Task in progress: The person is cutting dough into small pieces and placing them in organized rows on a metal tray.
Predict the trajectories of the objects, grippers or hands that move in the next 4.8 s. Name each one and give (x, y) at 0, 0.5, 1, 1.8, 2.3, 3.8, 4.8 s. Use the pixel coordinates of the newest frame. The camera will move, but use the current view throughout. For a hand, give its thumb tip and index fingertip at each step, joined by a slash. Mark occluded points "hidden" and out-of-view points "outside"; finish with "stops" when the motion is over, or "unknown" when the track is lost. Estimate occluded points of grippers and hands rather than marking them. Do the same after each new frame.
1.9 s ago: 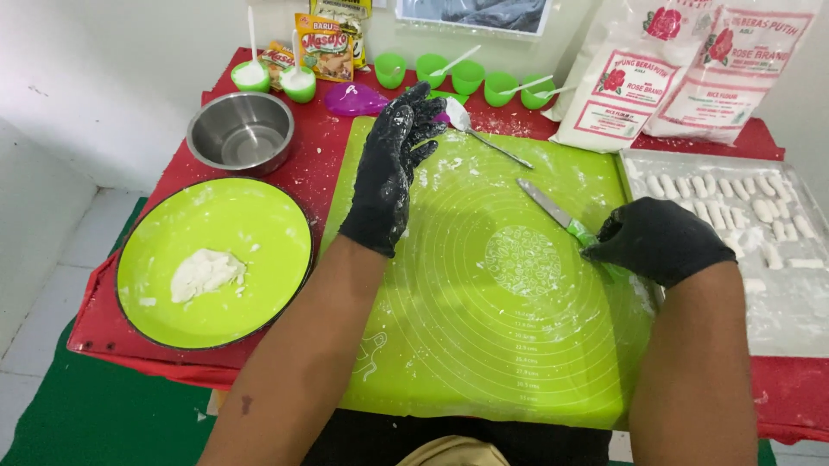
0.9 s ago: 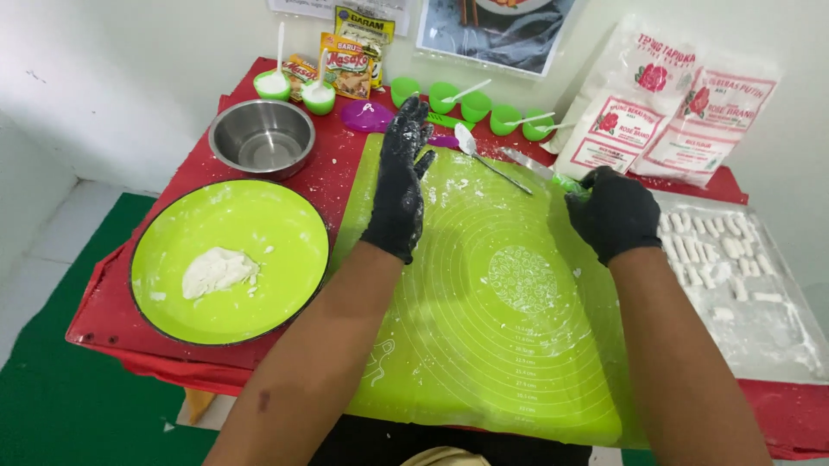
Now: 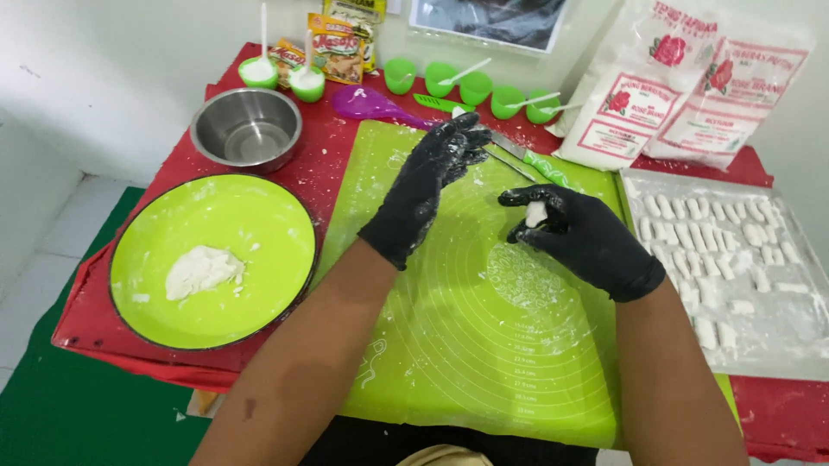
small piece of white dough: (535, 214) (524, 201) (498, 195) (517, 208) (473, 142) (444, 117) (445, 120)
left hand: (464, 137)/(473, 113) (500, 194)/(511, 169) (513, 207)/(506, 184) (508, 202)/(509, 179) (473, 147)/(481, 133) (449, 121)/(445, 99) (450, 126)/(447, 105)
right hand: (511, 236)/(500, 193) (503, 205)/(507, 167) (498, 212)/(499, 182) (493, 222)/(508, 183) (538, 211)/(525, 228) (543, 185)/(513, 244) (542, 230)/(533, 276)

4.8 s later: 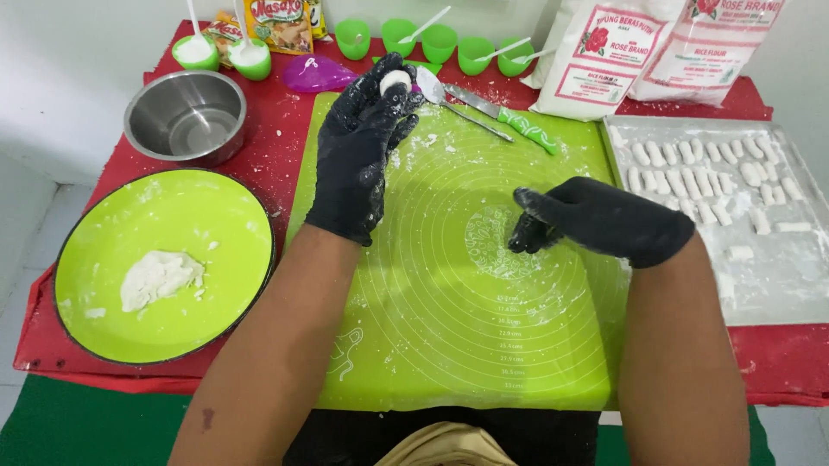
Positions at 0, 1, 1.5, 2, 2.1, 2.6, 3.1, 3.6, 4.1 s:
small piece of white dough: (395, 83) (395, 82) (393, 81) (389, 80) (388, 79) (387, 75) (387, 75) (390, 74) (458, 148)
left hand: (401, 89)/(396, 65) (401, 87)/(393, 61) (401, 88)/(393, 61) (395, 89)/(386, 60) (395, 89)/(385, 60) (401, 88)/(382, 53) (398, 87)/(383, 51) (392, 86)/(384, 54) (473, 164)/(469, 139)
right hand: (516, 196)/(512, 245) (525, 197)/(537, 255) (511, 223)/(527, 270) (484, 171)/(463, 190) (473, 183)/(454, 216) (501, 167)/(461, 180) (503, 197)/(501, 235) (492, 214)/(514, 249) (464, 184)/(471, 126)

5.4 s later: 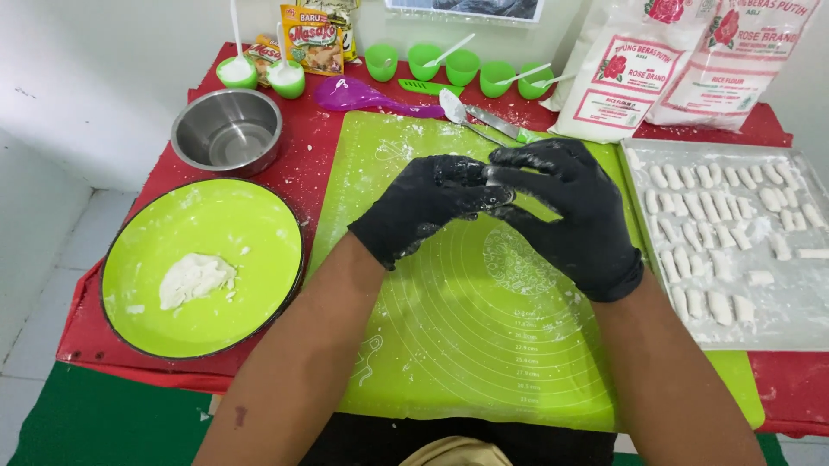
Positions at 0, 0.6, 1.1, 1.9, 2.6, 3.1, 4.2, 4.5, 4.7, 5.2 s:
small piece of white dough: (494, 185) (504, 193) (567, 155) (544, 164) (521, 173) hidden (486, 234) (490, 238) (489, 235) hidden
left hand: (496, 195)/(493, 170) (506, 203)/(504, 174) (457, 137)/(480, 133) (379, 131)/(404, 109) (455, 148)/(475, 127) (508, 176)/(500, 152) (429, 126)/(444, 100) (429, 122)/(444, 99) (428, 124)/(443, 99) (431, 115)/(433, 90)
right hand: (489, 200)/(488, 174) (486, 210)/(498, 173) (583, 139)/(556, 134) (430, 231)/(406, 183) (505, 179)/(516, 144) (493, 193)/(499, 150) (485, 238)/(472, 224) (486, 245)/(472, 231) (484, 245)/(471, 225) (495, 311)/(474, 250)

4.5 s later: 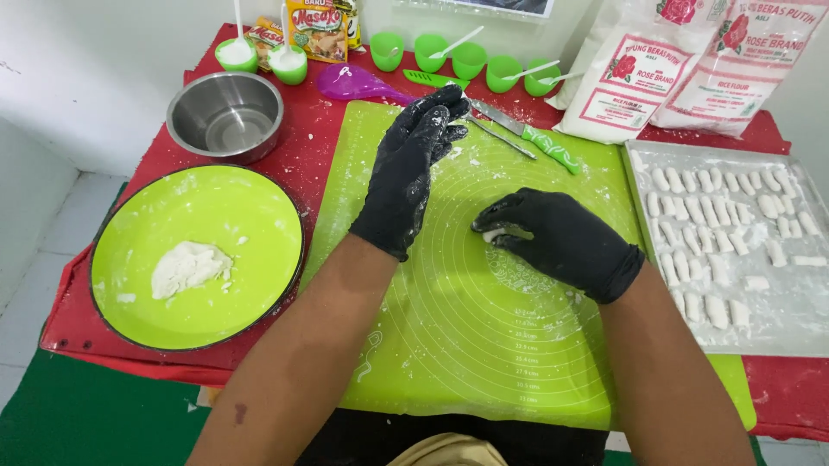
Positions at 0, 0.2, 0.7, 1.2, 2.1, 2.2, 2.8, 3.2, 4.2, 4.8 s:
small piece of white dough: (494, 234) (493, 231) hidden hidden hidden hidden hidden (463, 218) (513, 292) (468, 213)
left hand: (438, 113)/(453, 91) (436, 115)/(452, 90) (439, 106)/(442, 80) (430, 113)/(441, 87) (403, 97)/(409, 65) (408, 101)/(412, 69) (411, 103)/(417, 71) (403, 104)/(412, 66) (407, 105)/(412, 69) (389, 103)/(392, 65)
right hand: (489, 242)/(476, 227) (488, 241)/(476, 221) (498, 308)/(479, 246) (489, 307)/(489, 228) (477, 296)/(470, 222) (508, 335)/(501, 257) (464, 284)/(457, 217) (406, 137)/(392, 112) (490, 313)/(489, 233) (401, 123)/(386, 84)

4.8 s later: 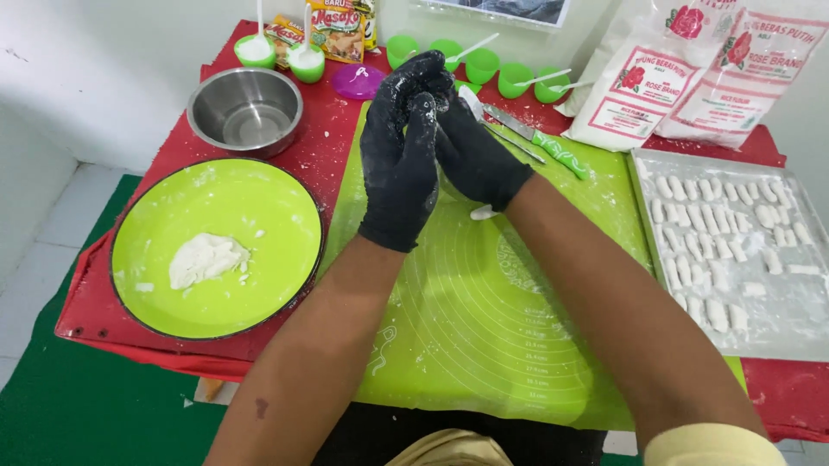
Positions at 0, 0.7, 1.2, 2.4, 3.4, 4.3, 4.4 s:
small piece of white dough: (484, 212) (534, 278) hidden (483, 226) stops
left hand: (420, 102)/(426, 65) (436, 106)/(440, 69) (424, 101)/(432, 64) (435, 103)/(443, 67) stops
right hand: (425, 122)/(409, 84) (559, 358)/(560, 275) (427, 218)/(414, 166) (547, 344)/(553, 260) (442, 236)/(436, 173) (475, 305)/(477, 230) (456, 274)/(456, 205)

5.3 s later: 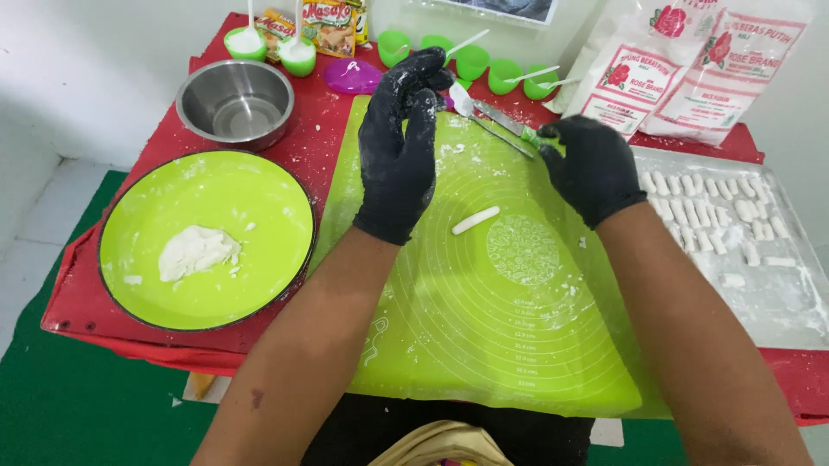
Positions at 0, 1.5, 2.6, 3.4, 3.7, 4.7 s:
knife with green handle: (527, 133) (552, 257) (537, 267) (542, 261) (545, 261) (553, 248)
left hand: (420, 92)/(433, 56) (440, 108)/(449, 76) (442, 106)/(449, 74) (483, 142)/(498, 128) (499, 167)/(509, 175) (429, 152)/(414, 122)
right hand: (543, 146)/(543, 132) (557, 285)/(566, 247) (540, 291)/(539, 252) (563, 293)/(554, 259) (571, 287)/(556, 266) (579, 276)/(569, 257)

